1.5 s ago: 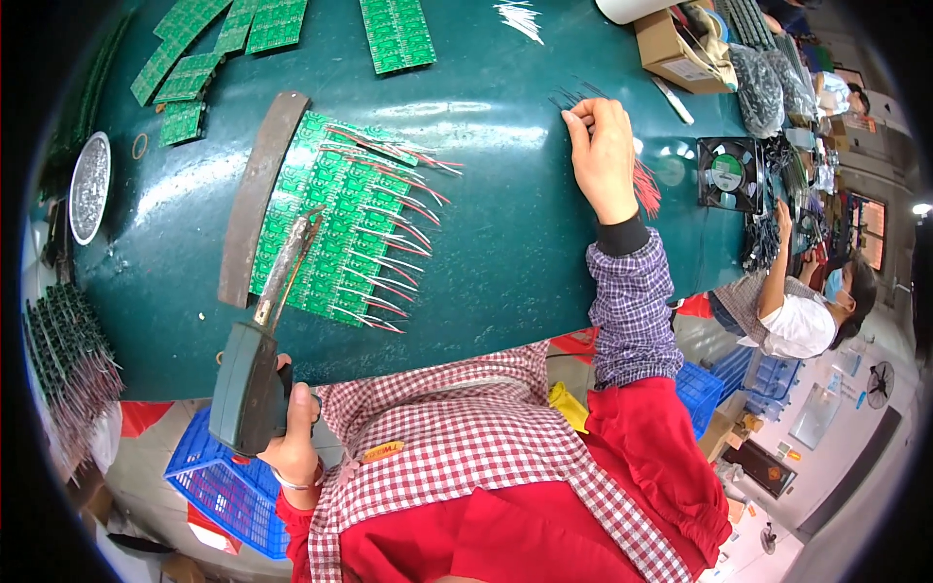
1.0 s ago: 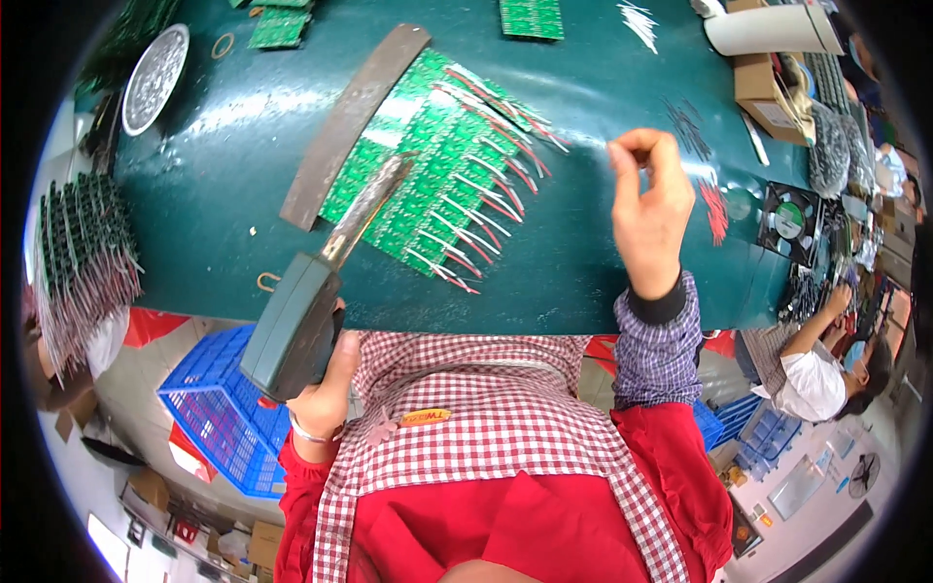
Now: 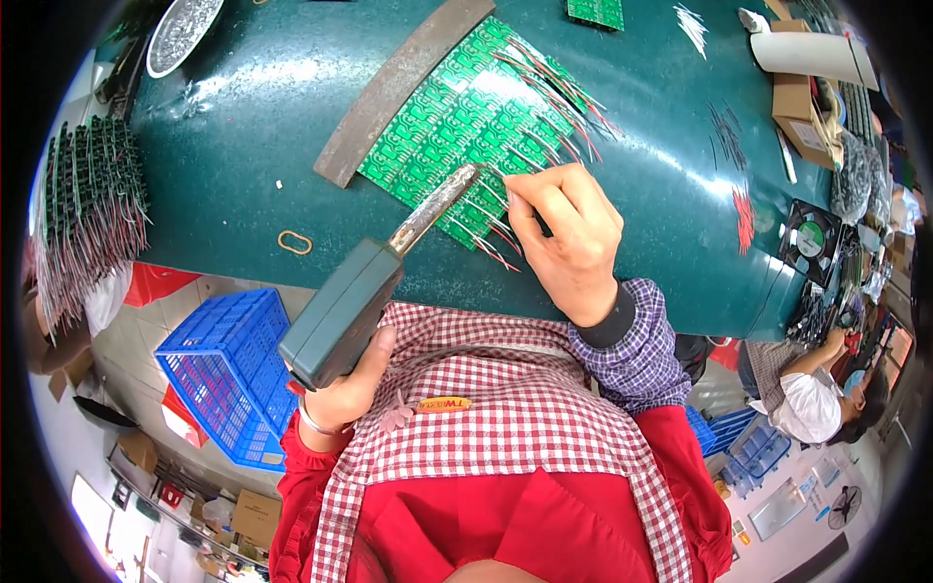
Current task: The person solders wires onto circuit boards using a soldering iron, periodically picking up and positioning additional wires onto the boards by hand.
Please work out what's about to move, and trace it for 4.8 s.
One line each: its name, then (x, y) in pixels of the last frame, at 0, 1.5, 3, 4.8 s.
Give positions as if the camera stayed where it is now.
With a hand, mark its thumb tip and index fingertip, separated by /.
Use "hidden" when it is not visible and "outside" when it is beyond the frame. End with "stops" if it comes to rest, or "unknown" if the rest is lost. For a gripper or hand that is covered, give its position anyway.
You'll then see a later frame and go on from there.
soldering gun: (372, 264) (361, 267) (371, 270) (305, 251)
left hand: (384, 334)/(377, 310) (378, 339)/(365, 303) (382, 339)/(372, 319) (332, 315)/(302, 273)
right hand: (516, 196)/(519, 184) (512, 192)/(515, 183) (504, 207)/(509, 201) (500, 206)/(505, 203)

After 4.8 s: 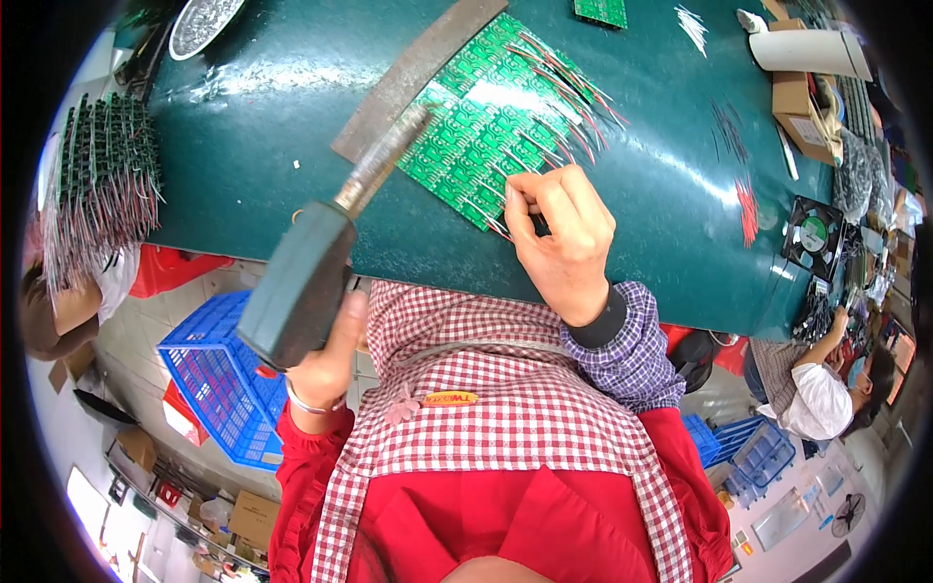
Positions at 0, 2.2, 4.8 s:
soldering gun: (321, 233) (256, 224) (369, 273)
left hand: (345, 299)/(317, 254) (307, 279)/(262, 244) (393, 341)/(380, 314)
right hand: (515, 195)/(521, 190) (735, 138)/(741, 140) unknown

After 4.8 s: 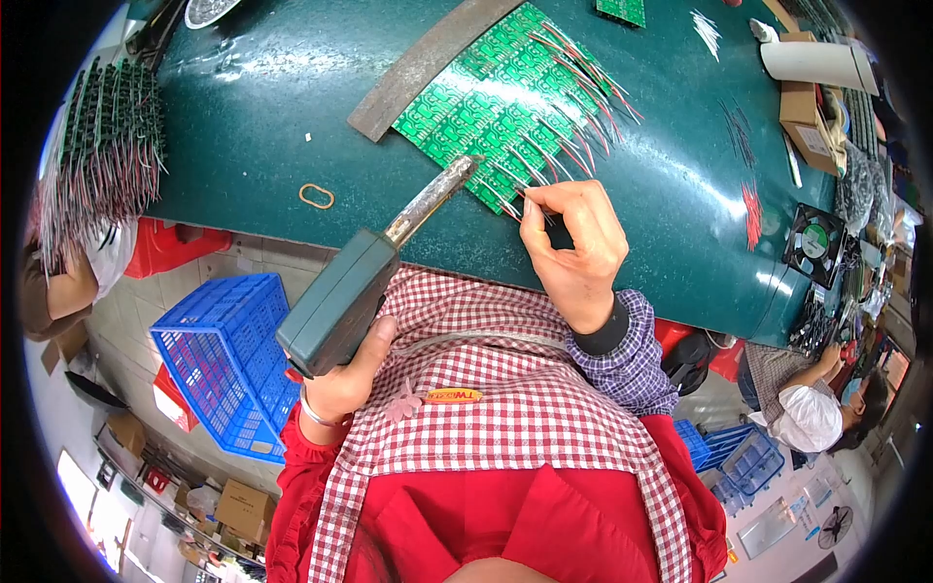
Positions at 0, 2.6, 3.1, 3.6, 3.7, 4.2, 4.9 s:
soldering gun: (366, 255) (367, 273) (355, 278) (355, 271) (354, 268) (326, 247) (315, 191)
left hand: (387, 326)/(374, 298) (377, 340)/(360, 303) (370, 343)/(357, 311) (373, 333)/(363, 311) (369, 335)/(353, 297) (359, 305)/(345, 272) (358, 256)/(339, 222)

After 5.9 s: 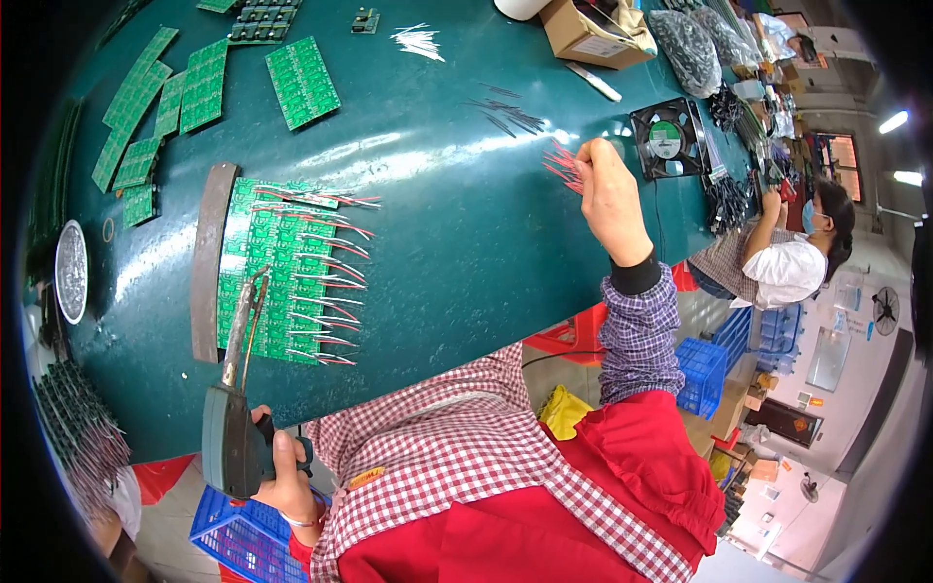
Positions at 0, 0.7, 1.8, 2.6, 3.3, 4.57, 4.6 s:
soldering gun: (227, 399) (230, 406) (226, 376) (266, 362) (274, 363) (269, 370) (269, 370)
short red wires: (573, 160) (546, 166) (325, 224) (321, 241) stops
left hand: (276, 429)/(251, 407) (276, 435)/(254, 414) (279, 426)/(243, 386) (306, 419)/(264, 383) (303, 414)/(284, 395) stops
right hand: (584, 165)/(587, 160) (559, 166)/(559, 166) (348, 226)/(338, 216) (345, 248)/(326, 239) stops

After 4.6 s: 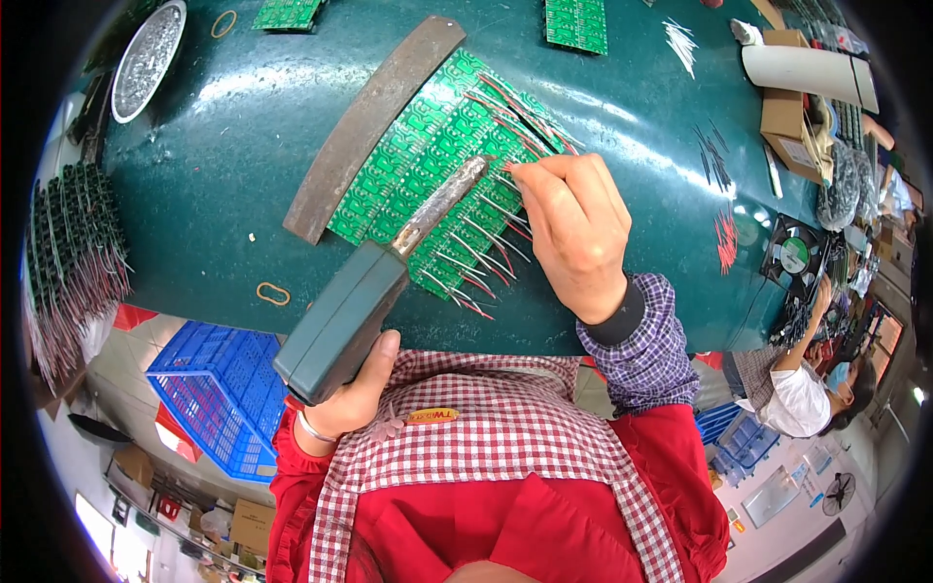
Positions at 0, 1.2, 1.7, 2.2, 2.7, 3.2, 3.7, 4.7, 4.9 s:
soldering gun: (375, 270) (376, 278) (367, 282) (354, 291) (364, 295) (360, 296) (354, 300) (151, 283) (95, 196)
short red wires: (509, 168) (495, 182) (495, 181) (488, 198) (486, 197) (484, 197) (482, 197) (488, 200) (496, 206)
left hand: (390, 340)/(377, 309) (386, 351)/(373, 322) (382, 355)/(365, 318) (374, 359)/(363, 334) (380, 362)/(367, 338) (374, 366)/(362, 332) (375, 367)/(361, 337) (226, 328)/(168, 297) (141, 211)/(123, 206)
right hand: (528, 187)/(526, 169) (521, 204)/(513, 185) (519, 202)/(513, 184) (513, 212)/(510, 202) unknown

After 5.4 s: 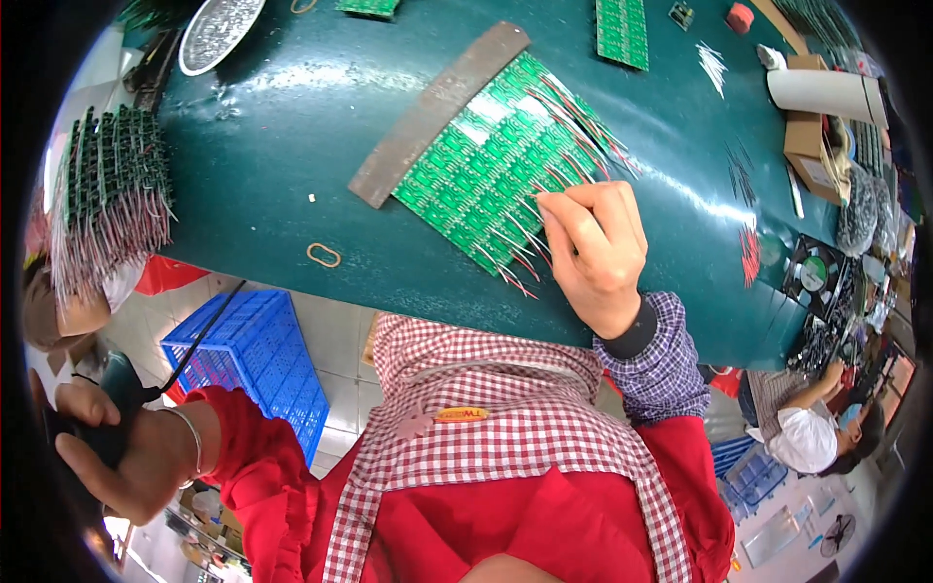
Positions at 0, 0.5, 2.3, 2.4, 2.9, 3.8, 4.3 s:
soldering gun: (99, 408) (372, 276) (405, 277) (406, 277) (400, 278) (409, 277) (394, 276)
left hand: (74, 427)/(63, 377) (388, 349)/(364, 302) (407, 338)/(400, 313) (408, 337)/(401, 312) (406, 344)/(398, 316) (412, 337)/(401, 308) (402, 341)/(395, 316)

